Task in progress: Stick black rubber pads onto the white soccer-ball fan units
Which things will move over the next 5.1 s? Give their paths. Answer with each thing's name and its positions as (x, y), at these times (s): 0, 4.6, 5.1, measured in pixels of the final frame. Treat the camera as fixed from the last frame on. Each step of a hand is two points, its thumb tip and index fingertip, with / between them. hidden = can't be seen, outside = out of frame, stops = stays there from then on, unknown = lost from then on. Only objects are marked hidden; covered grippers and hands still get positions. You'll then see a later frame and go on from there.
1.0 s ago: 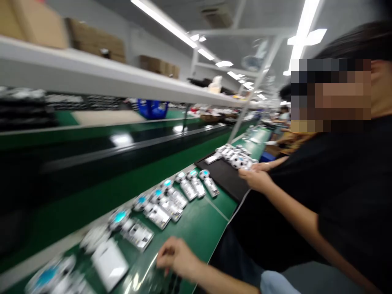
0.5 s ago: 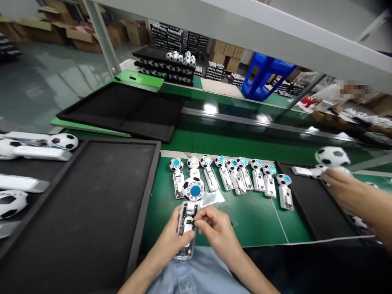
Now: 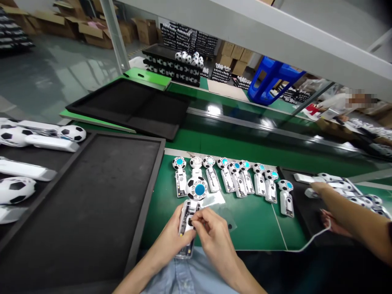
white soccer-ball fan: (191, 214) hidden (285, 212)
white soccer-ball fan: hidden (117, 208) (163, 207)
left hand: (194, 229)/(193, 204) (128, 208)/(126, 202) (167, 227)/(164, 198)

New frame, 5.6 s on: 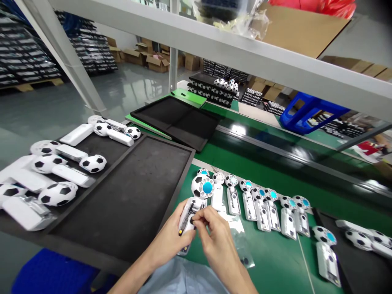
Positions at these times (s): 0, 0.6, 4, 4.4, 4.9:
white soccer-ball fan: (195, 210) (194, 206) (324, 256) stops
white soccer-ball fan: (80, 158) (80, 158) (210, 194) (214, 216) (214, 216)
round black rubber pad: hidden hidden (244, 224) (217, 225) (212, 224)
left hand: (191, 230)/(195, 199) (194, 211)/(194, 197) (231, 213)/(225, 200) (214, 229)/(210, 205) (211, 234)/(211, 206)
right hand: (199, 220)/(194, 226) (206, 227)/(193, 210) (246, 222)/(242, 225) (220, 225)/(218, 229) (216, 228)/(212, 231)

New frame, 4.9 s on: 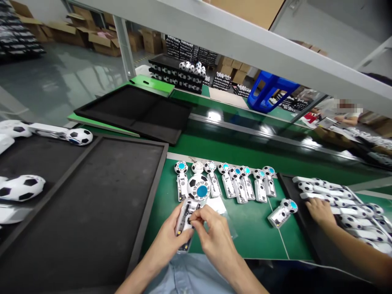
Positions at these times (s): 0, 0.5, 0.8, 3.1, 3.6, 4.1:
white soccer-ball fan: (191, 211) (190, 210) (188, 210) (282, 210) stops
white soccer-ball fan: (63, 133) (63, 133) (63, 133) (180, 200) (193, 226) (189, 230)
round black rubber pad: hidden hidden hidden hidden (213, 229) (186, 239)
left hand: (192, 229)/(189, 200) (192, 219)/(189, 198) (191, 215)/(189, 199) (156, 187)/(160, 192) (190, 231)/(187, 218) (187, 250)/(184, 214)
right hand: (195, 221)/(191, 226) (197, 221)/(185, 218) (201, 226)/(187, 213) (223, 234)/(221, 231) (215, 223)/(212, 227) (193, 238)/(186, 246)

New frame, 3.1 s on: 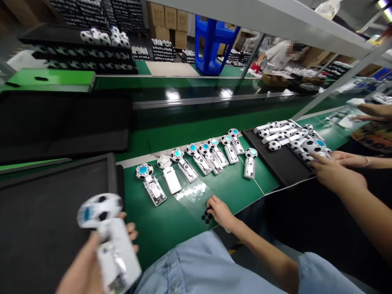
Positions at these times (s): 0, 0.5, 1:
white soccer-ball fan: (111, 243) (158, 246) (156, 252)
round black rubber pad: hidden (194, 220) (164, 254)
left hand: (99, 226)/(118, 220) (165, 244)/(165, 226) (172, 260)/(161, 224)
right hand: (211, 211)/(208, 211) (194, 215)/(194, 217) (171, 249)/(166, 261)

